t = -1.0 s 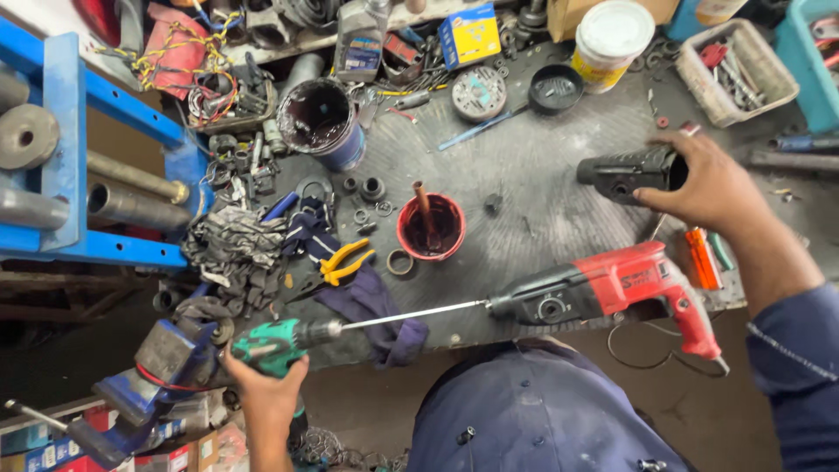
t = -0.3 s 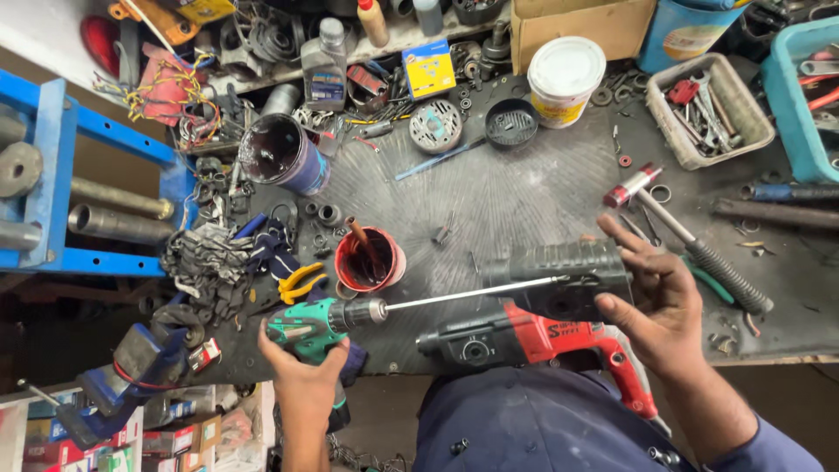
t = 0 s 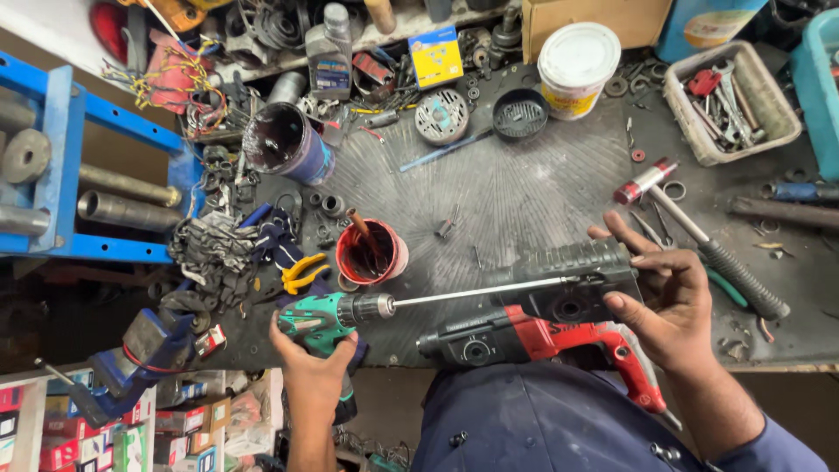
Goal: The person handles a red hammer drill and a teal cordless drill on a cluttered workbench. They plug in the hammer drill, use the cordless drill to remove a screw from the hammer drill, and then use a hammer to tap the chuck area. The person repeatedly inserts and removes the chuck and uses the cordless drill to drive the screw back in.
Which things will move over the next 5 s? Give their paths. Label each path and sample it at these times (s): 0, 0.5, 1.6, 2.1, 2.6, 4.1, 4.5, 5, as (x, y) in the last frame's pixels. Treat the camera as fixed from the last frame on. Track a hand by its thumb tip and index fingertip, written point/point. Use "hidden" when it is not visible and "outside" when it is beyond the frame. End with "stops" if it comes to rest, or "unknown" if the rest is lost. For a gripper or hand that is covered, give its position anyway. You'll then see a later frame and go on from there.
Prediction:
teal cordless drill with long bit: (319, 321) (328, 320) (340, 323) (340, 323) (340, 322) (314, 328) (331, 326) (337, 324)
black hammer drill gear housing: (573, 279) (569, 275) (558, 273) (560, 273) (561, 272) (598, 238) (581, 251) (583, 267)
left hand: (353, 335)/(280, 311) (360, 335)/(291, 310) (368, 340)/(322, 314) (367, 339)/(324, 312) (366, 338)/(325, 313) (350, 335)/(272, 322) (365, 339)/(300, 313) (372, 342)/(305, 313)
right hand: (610, 301)/(638, 265) (608, 288)/(629, 263) (596, 289)/(615, 263) (598, 289)/(619, 260) (599, 288)/(622, 258) (614, 273)/(633, 206) (614, 291)/(616, 217) (623, 305)/(617, 225)

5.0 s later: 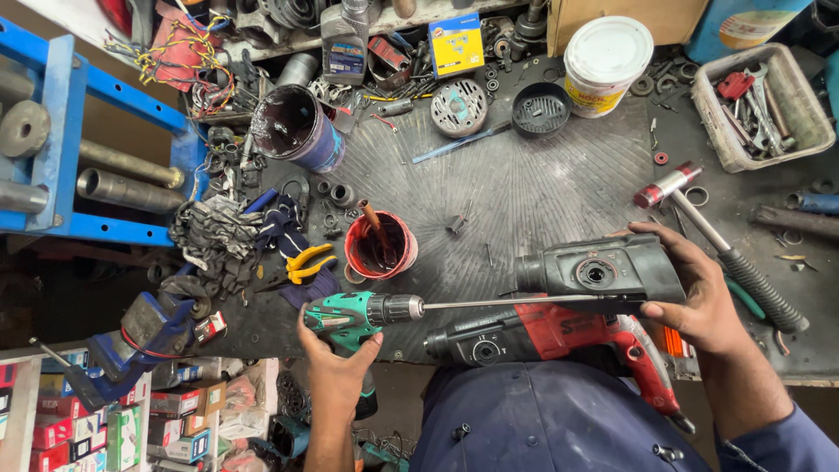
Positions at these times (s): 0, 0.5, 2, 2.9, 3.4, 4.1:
teal cordless drill with long bit: (343, 317) (346, 318) (343, 317) (327, 322) (328, 330) (320, 332)
black hammer drill gear housing: (603, 270) (598, 274) (593, 274) (638, 256) (591, 243) (597, 224)
left hand: (379, 337)/(312, 304) (379, 339)/(316, 304) (376, 338)/(323, 301) (365, 335)/(291, 310) (364, 340)/(275, 322) (357, 339)/(283, 326)
right hand: (644, 312)/(640, 229) (636, 314)/(631, 232) (631, 315)/(628, 231) (611, 284)/(672, 214) (564, 273)/(623, 194) (582, 264)/(616, 180)

